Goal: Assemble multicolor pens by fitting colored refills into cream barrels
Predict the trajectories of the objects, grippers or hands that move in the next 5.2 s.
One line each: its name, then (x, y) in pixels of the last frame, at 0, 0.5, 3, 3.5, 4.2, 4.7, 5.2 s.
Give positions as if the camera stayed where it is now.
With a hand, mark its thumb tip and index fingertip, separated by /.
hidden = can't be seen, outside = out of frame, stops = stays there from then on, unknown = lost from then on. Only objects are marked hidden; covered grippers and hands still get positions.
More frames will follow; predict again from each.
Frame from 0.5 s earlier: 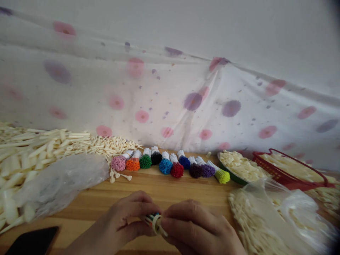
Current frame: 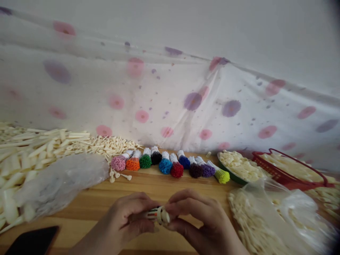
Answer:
cream pen barrel with colored refills: (151, 214) (149, 211) (151, 215) (149, 212) (148, 213) (151, 205) (151, 206)
cream pen top cap with stem: (165, 217) (166, 204) hidden hidden (160, 218) (164, 201) (163, 202)
left hand: (159, 221)/(165, 217) (156, 216)/(165, 210) (153, 220)/(158, 215) (153, 217)/(155, 210) (155, 221)/(160, 211) (153, 212)/(165, 200) (152, 212)/(163, 200)
right hand: (167, 223)/(166, 219) (167, 210)/(170, 205) unknown

